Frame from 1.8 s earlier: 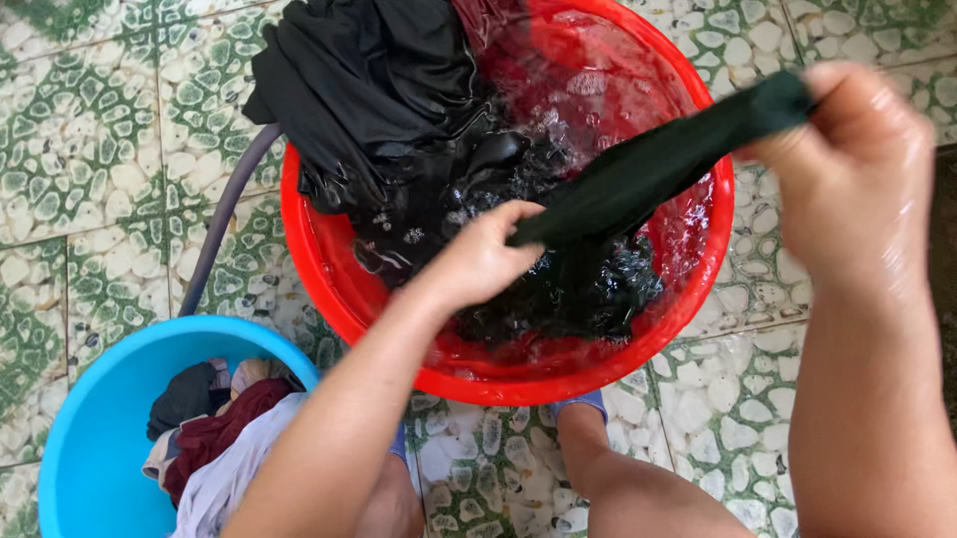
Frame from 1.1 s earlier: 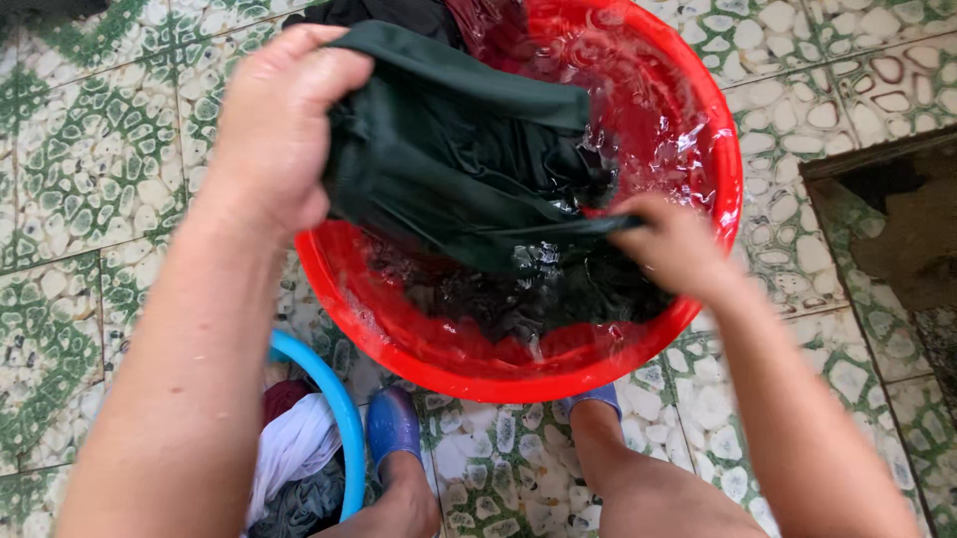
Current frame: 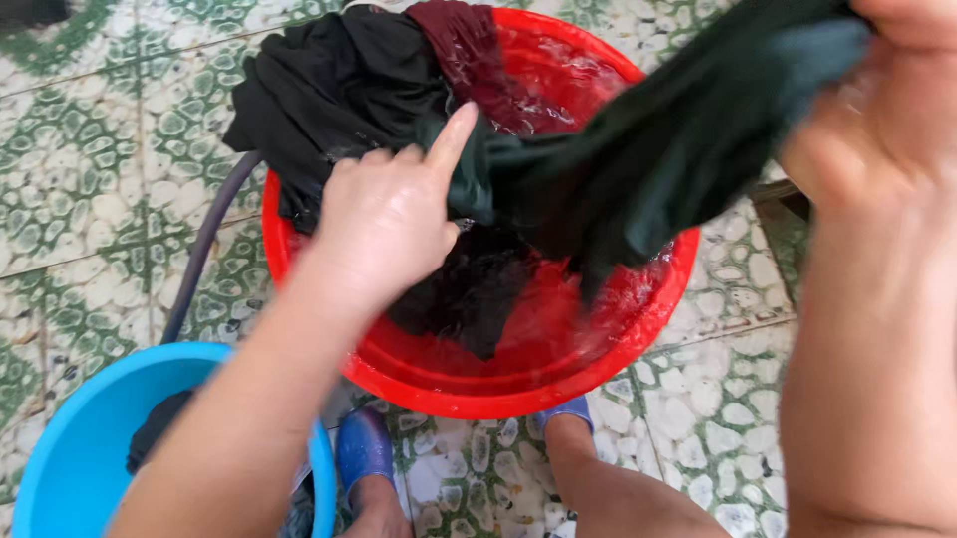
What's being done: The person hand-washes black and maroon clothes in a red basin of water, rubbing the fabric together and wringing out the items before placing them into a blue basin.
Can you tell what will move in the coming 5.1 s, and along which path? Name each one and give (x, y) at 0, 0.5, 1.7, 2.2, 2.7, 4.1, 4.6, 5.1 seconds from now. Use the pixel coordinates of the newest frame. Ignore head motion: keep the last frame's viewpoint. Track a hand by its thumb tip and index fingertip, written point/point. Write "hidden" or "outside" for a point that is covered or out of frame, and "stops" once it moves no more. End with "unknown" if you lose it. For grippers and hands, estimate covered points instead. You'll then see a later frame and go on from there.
dark green garment: (658, 157) (574, 174) (559, 231) (645, 96) (533, 161) (588, 146) (555, 114) (523, 84)
left hand: (443, 226)/(464, 107) (540, 262)/(523, 251) (595, 84)/(587, 74) unknown
right hand: (848, 4)/outside (570, 277)/(592, 242) (612, 192)/(662, 120) (834, 57)/(786, 65) (729, 92)/(700, 71) (726, 95)/outside unknown

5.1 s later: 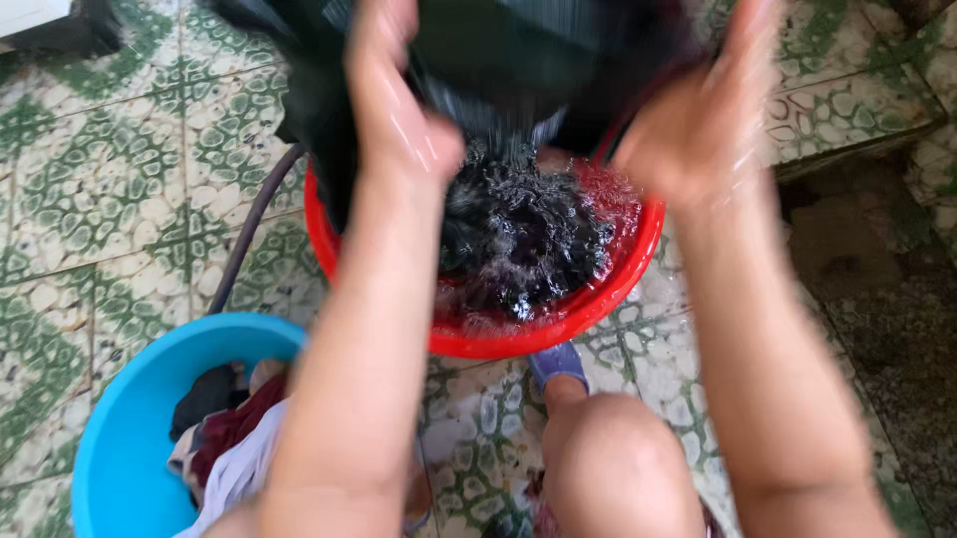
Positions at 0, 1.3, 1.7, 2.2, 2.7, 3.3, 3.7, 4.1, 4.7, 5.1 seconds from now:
dark green garment: (508, 67) (433, 244) (436, 246) (434, 242) (439, 244) (451, 234) (470, 239) (471, 228) (453, 238) (447, 233)
left hand: outside (523, 235)/(537, 227) (517, 231)/(549, 230) (515, 233)/(533, 220) (526, 235)/(535, 228) (495, 221)/(552, 208) (503, 231)/(542, 225) (451, 204)/(532, 182) (482, 214)/(497, 204) (505, 200)/(536, 195)
right hand: (716, 17)/(596, 17) (541, 193)/(552, 196) (537, 219)/(546, 222) (512, 251)/(527, 243) (532, 205)/(539, 209) (531, 215)/(544, 166) (563, 232)/(543, 195) (558, 273)/(535, 237) (533, 277)/(531, 238) (521, 281)/(507, 251)

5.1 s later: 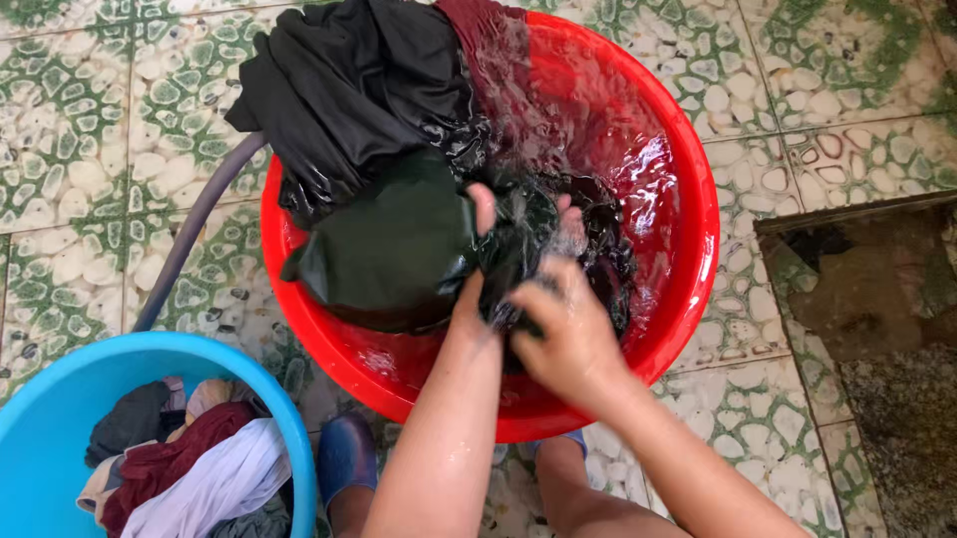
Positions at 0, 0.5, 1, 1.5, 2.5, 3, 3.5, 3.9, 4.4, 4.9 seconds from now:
dark green garment: (441, 247) (444, 237) (467, 239) (456, 240) (465, 248) (488, 249) (466, 247) (471, 252) (467, 259) (565, 274)
left hand: (513, 209)/(549, 204) (516, 240)/(536, 228) (488, 229)/(519, 223) (522, 239)/(535, 226) (567, 276)/(555, 258) (440, 212)/(507, 212) (467, 232)/(511, 212) (494, 218)/(515, 209) (514, 213)/(536, 204) (587, 312)/(594, 267)
right hand: (525, 330)/(514, 295) (490, 246)/(510, 249) (521, 259)/(531, 251) (515, 234)/(524, 238) (494, 266)/(526, 172) (537, 297)/(508, 246) (479, 275)/(491, 280) (504, 242)/(515, 238) (514, 247)/(534, 254) (596, 200)/(556, 193)

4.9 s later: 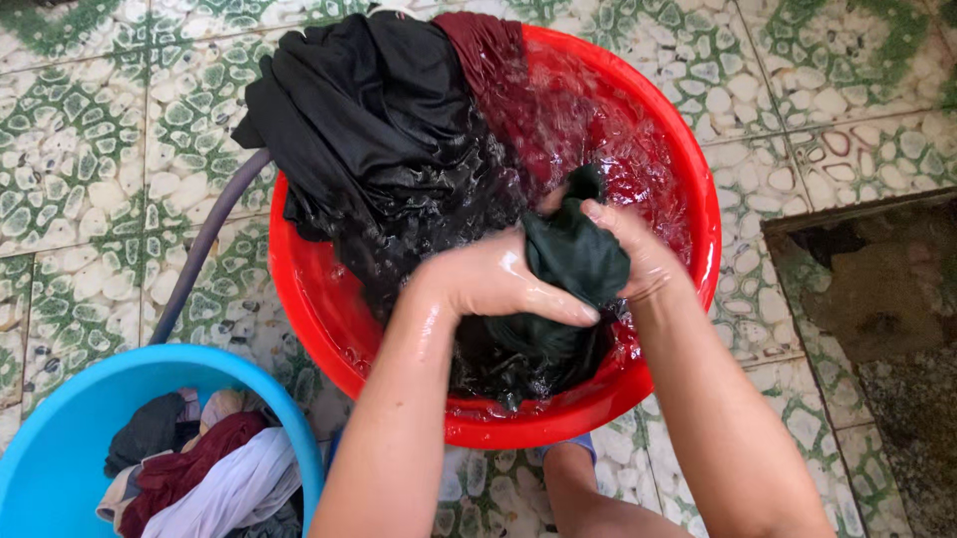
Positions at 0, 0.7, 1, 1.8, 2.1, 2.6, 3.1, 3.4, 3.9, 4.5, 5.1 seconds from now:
dark green garment: (561, 276) (523, 256) (528, 258) (501, 275) (562, 244) (490, 196) (494, 279) (534, 265) (680, 71) (450, 274) (491, 325)
left hand: (580, 312)/(587, 269) (483, 199)/(563, 221) (553, 232)/(573, 223) (549, 233)/(568, 225) (613, 213)/(613, 227) (472, 274)/(489, 241) (505, 315)/(522, 224) (517, 309)/(514, 235) (636, 265)/outside (463, 272)/(501, 210) (540, 234)/(557, 236)
right hand: (589, 204)/(552, 199) (539, 268)/(543, 268) (560, 210)/(569, 211) (547, 213)/(558, 224) (579, 209)/(605, 191) (547, 218)/(563, 77) (569, 267)/(565, 247) (591, 249)/(579, 218) outside (448, 123)/outside (432, 125)/(420, 87)

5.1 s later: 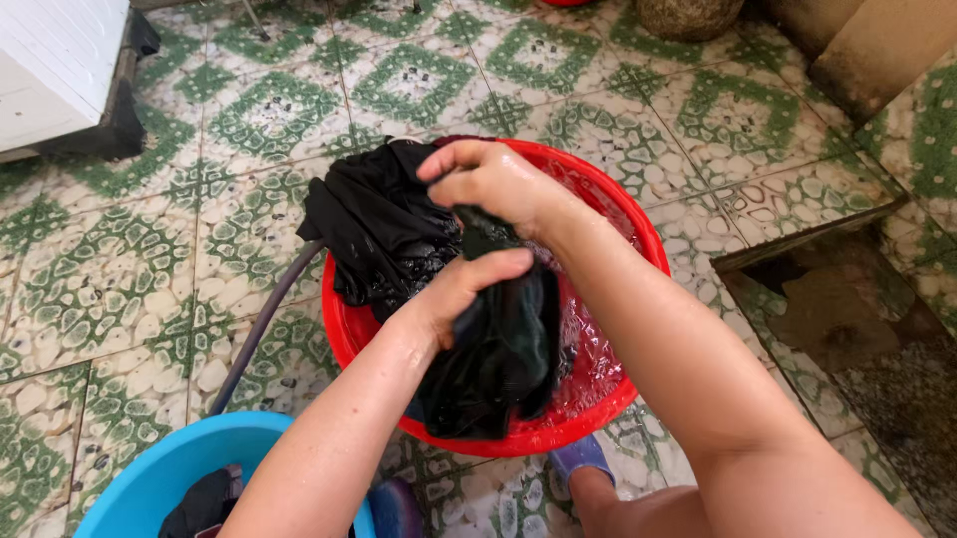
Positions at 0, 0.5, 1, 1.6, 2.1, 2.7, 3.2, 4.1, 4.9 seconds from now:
dark green garment: (493, 329) (474, 325) (407, 207) (474, 259) (429, 218) (454, 185) (444, 212) (542, 436) (234, 487)
left hand: (516, 251)/(530, 259) (505, 264)/(494, 256) (430, 181)/(444, 186) (461, 195)/(492, 206) (381, 166)/(411, 160) (427, 142)/(493, 148) (355, 148)/(410, 140) (527, 429)/(549, 365) (308, 512)/(293, 447)
right hand: (438, 196)/(427, 178) (424, 208)/(424, 166) (468, 290)/(497, 184) (498, 313)/(487, 210) (446, 293)/(505, 187) (503, 276)/(472, 200) (475, 338)/(523, 191) (500, 263)/(483, 282) (538, 319)/(542, 304)

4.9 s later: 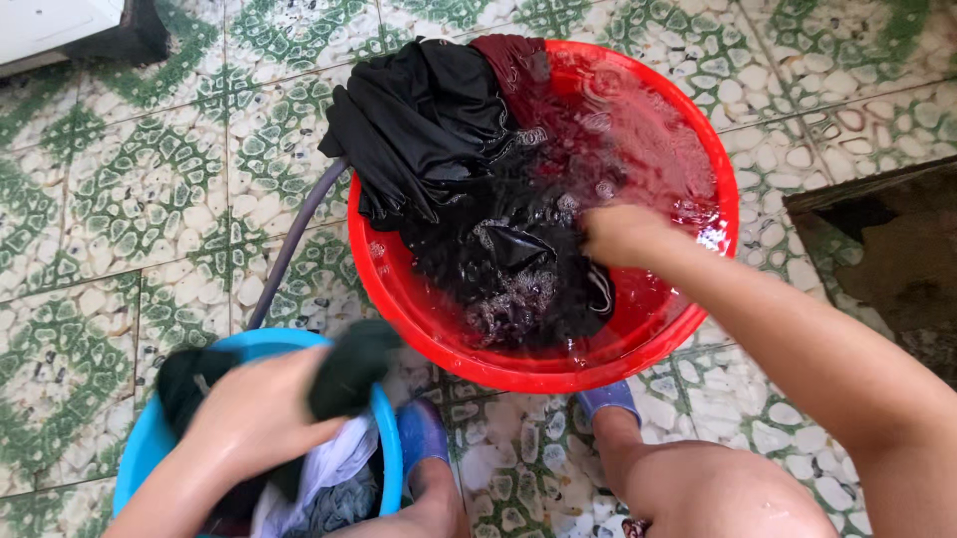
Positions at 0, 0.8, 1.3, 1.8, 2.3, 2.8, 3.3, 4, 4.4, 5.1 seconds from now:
dark green garment: (284, 396) (217, 457) stops
black garment with white stripes: (516, 269) (516, 269) (564, 252) (540, 200) (577, 209) (549, 221) (566, 217) (634, 174) (548, 219) (532, 282)
left hand: (352, 424)/(337, 364) (543, 319)/(568, 256) (534, 240)/(545, 230) (572, 25)/(570, 21) (480, 194)/(467, 153) (531, 281)/(513, 250) (486, 250)/(481, 250) (507, 189)/(513, 187) (467, 231)/(492, 228) (492, 288)/(510, 269)
right hand: (589, 253)/(594, 237) (563, 188)/(588, 153) (588, 249)/(599, 207) (634, 247)/(629, 226) (706, 106)/(715, 56) (640, 192)/(652, 156) (660, 219)/(659, 211) (745, 102)/(780, 56) (599, 242)/(605, 191) (593, 304)/(577, 271)

